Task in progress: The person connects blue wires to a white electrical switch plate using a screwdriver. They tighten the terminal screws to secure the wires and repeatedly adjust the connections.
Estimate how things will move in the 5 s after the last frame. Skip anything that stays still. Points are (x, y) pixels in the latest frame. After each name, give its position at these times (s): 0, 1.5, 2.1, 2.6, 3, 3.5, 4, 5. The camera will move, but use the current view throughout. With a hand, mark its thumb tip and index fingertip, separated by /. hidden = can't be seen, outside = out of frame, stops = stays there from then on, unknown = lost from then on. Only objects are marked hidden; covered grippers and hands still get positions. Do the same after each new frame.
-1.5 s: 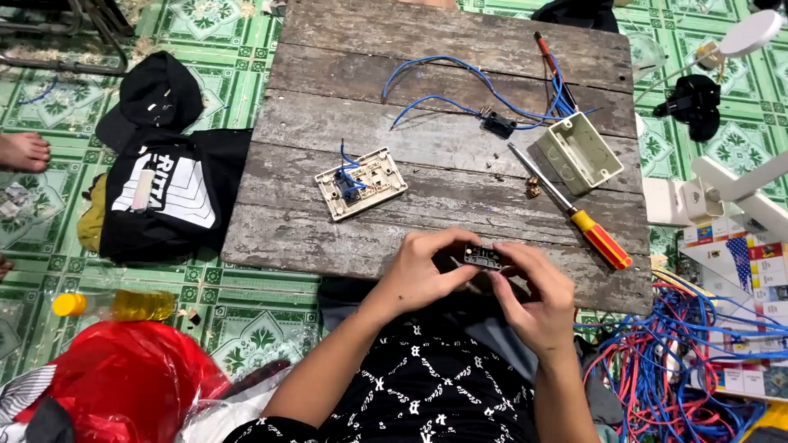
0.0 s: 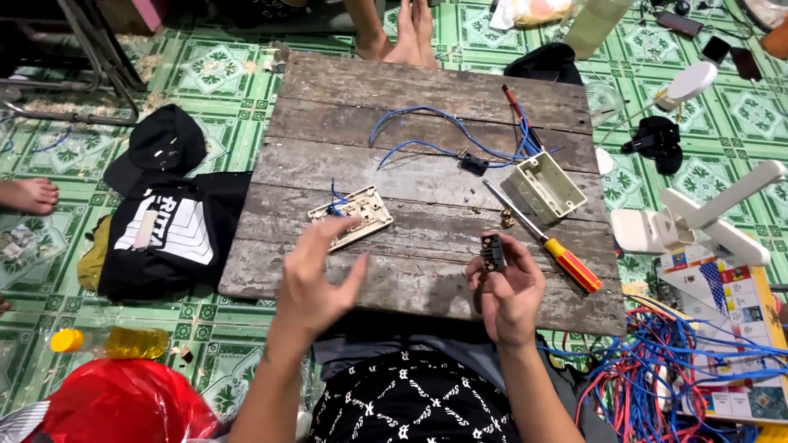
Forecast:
white switch plate with blue wires: (353, 217) (430, 267) (406, 251) (395, 235) (392, 235) (392, 235) (394, 236) (447, 264)
black socket module: (492, 252) (477, 273) (483, 270) (478, 269) (478, 276) (485, 290) (486, 275) (477, 274)
left hand: (364, 251)/(360, 221) (418, 301)/(416, 225) (400, 283)/(389, 229) (387, 255)/(362, 191) (481, 290)/(476, 267) (470, 293)/(498, 267) (384, 279)/(361, 199) (435, 298)/(435, 216)
right hand: (487, 273)/(500, 237) (468, 297)/(485, 252) (474, 293)/(498, 247) (468, 290)/(495, 243) (474, 283)/(496, 257) (506, 296)/(489, 268) (493, 298)/(494, 257) (472, 294)/(490, 256)

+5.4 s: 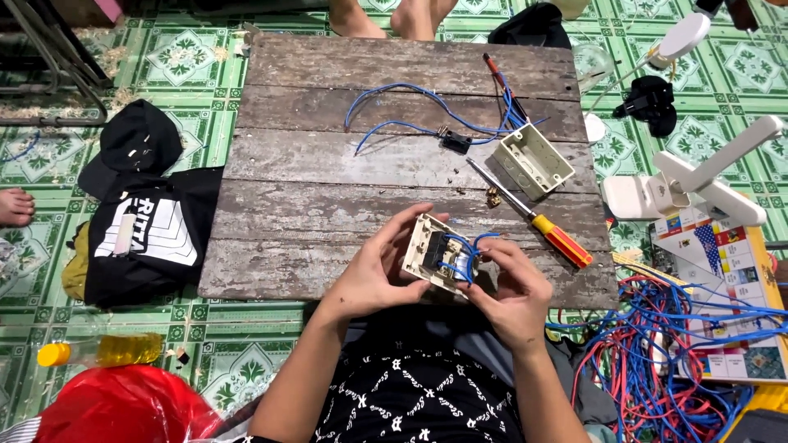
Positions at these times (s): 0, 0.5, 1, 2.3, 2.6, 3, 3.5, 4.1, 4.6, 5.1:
black socket module: (463, 265) (460, 263) (461, 265) (461, 265) (460, 266) (459, 262) (461, 260) (458, 264) (454, 268) (440, 269)
left hand: (431, 294)/(432, 205) (435, 297)/(442, 211) (438, 300)/(447, 216) (439, 300)/(447, 215) (439, 300)/(447, 216) (437, 296)/(444, 216) (441, 291)/(446, 213) (438, 298)/(439, 221) (434, 293)/(441, 215) (437, 289)/(434, 234)
right hand: (455, 283)/(480, 250) (454, 281)/(478, 255) (453, 283)/(473, 253) (452, 280)/(473, 262) (452, 279)/(472, 263) (458, 278)/(473, 264) (459, 276)/(476, 261) (450, 279)/(469, 261) (448, 278)/(467, 263) (439, 287)/(446, 268)

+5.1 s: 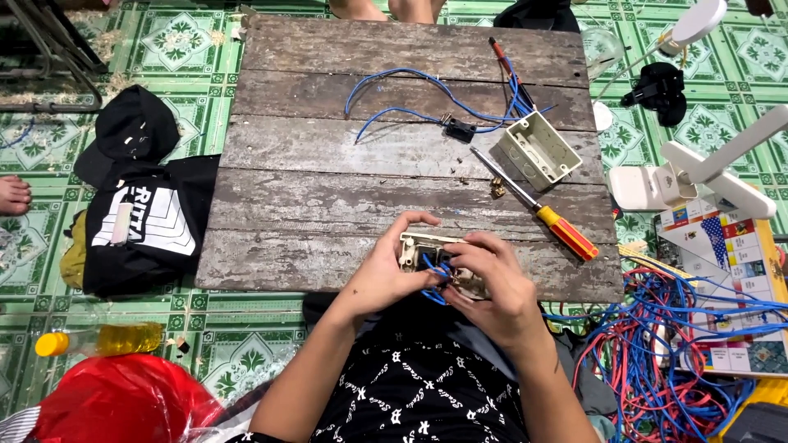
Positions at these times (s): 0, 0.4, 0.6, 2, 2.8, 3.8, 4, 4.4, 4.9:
white switch plate with blue wires: (437, 258) (420, 255) (415, 252) (399, 244) (400, 248) (412, 247) stops
black socket module: (443, 261) (423, 253) (414, 249) (401, 244) (404, 247) (411, 241) stops
red and yellow screwdriver: (548, 215) (548, 215) (548, 215) (548, 215) (548, 215) (548, 216) (562, 214) (605, 243) (582, 320)
left hand: (439, 281)/(437, 225) (430, 272)/(413, 232) (408, 259)/(379, 222) (412, 254)/(381, 229) (416, 259)/(386, 230) (413, 252)/(387, 225) (415, 251)/(389, 224) (414, 249)/(388, 223) (420, 254)/(391, 227)
right hand: (442, 279)/(449, 260) (432, 280)/(425, 265) (489, 229)/(485, 214) (414, 234)/(412, 234) (414, 238)/(408, 238) (544, 229)/(557, 207) (560, 226)/(571, 206) (595, 254)/(626, 244) (594, 358)/(638, 348)

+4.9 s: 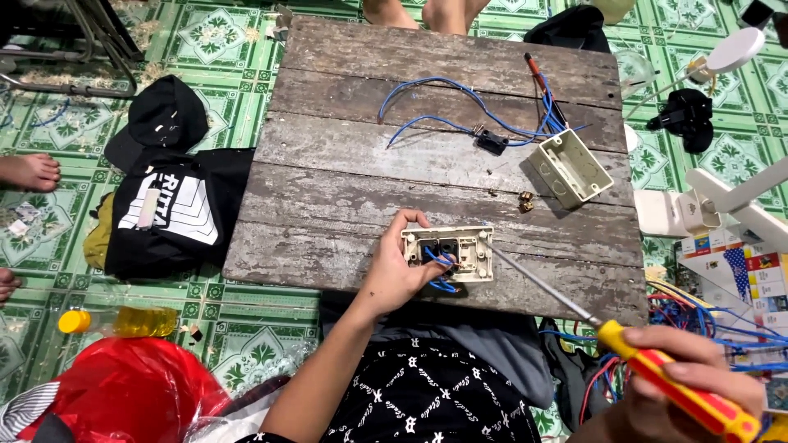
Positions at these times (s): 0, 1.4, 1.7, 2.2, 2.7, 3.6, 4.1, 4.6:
black socket module: (448, 249) (449, 248) (451, 251) (451, 251) (448, 250) (424, 240) (445, 240) (445, 240)
red and yellow screwdriver: (619, 340) (546, 327) (541, 316) (537, 303) (555, 290) (656, 341) (698, 342) (747, 312)
left hand: (453, 260)/(425, 232) (451, 262)/(428, 233) (452, 265)/(430, 235) (453, 263)/(430, 234) (452, 261)/(425, 231) (437, 243)/(424, 224) (452, 295)/(455, 291) (316, 314)/(367, 333)
right hand: (633, 379)/(680, 373) (586, 382)/(567, 319) (588, 397)/(568, 328) (608, 386)/(615, 345) (633, 355)/(642, 328) (773, 377)/(747, 341) outside/(783, 338) outside

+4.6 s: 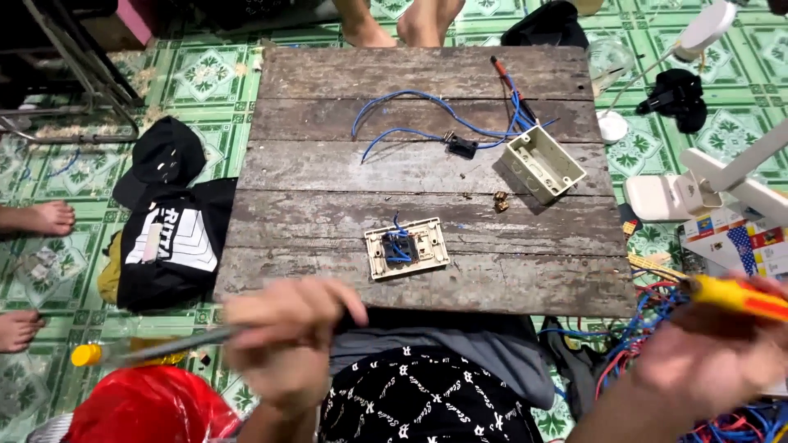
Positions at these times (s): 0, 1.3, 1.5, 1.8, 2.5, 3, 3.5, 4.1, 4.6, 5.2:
red and yellow screwdriver: (720, 293) (519, 311) (567, 274) (525, 216) (486, 204) (427, 198) (417, 190) (420, 194) stops
left hand: (245, 328)/(303, 343) (480, 334)/(461, 345) (460, 324)/(446, 264) (405, 266)/(379, 207) (414, 263)/(402, 223) stops
right hand: (776, 318)/(778, 293) (576, 312)/(596, 285) (639, 279)/(683, 252) (574, 204)/(593, 182) (520, 185)/(534, 167) (445, 180)/(425, 148) (396, 171)/(400, 126) (406, 183)/(407, 142) (423, 169)/(404, 133) (406, 208)/(401, 137)

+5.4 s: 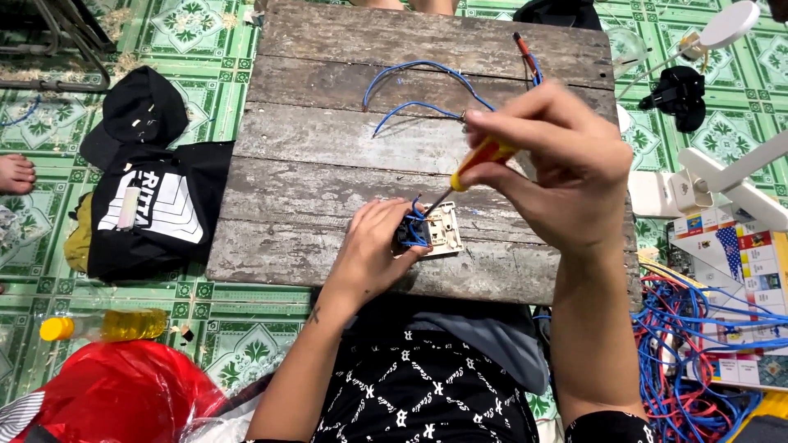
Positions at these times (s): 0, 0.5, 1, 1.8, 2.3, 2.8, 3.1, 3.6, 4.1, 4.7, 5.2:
red and yellow screwdriver: (462, 180) (506, 168) (486, 171) (468, 186) (468, 186) (468, 186) (468, 186) (468, 186) (468, 186) (467, 188) (538, 185)
left hand: (428, 251)/(414, 206) (430, 251)/(414, 205) (386, 177)/(397, 152) (482, 200)/(480, 205) (378, 206)/(386, 189) (417, 258)/(419, 190) (414, 257)/(411, 196) (413, 257)/(410, 200) (414, 257)/(413, 202) (413, 257)/(411, 206) (422, 257)/(417, 201)
right hand: (458, 170)/(474, 117) (544, 140)/(581, 100) (492, 196)/(519, 201) (483, 202)/(489, 205) (464, 232)/(456, 228) (438, 240)/(430, 240) (433, 244)/(429, 243) (430, 245)/(427, 242) (435, 248)/(430, 244) (485, 232)/(491, 210) (611, 221)/(612, 198)

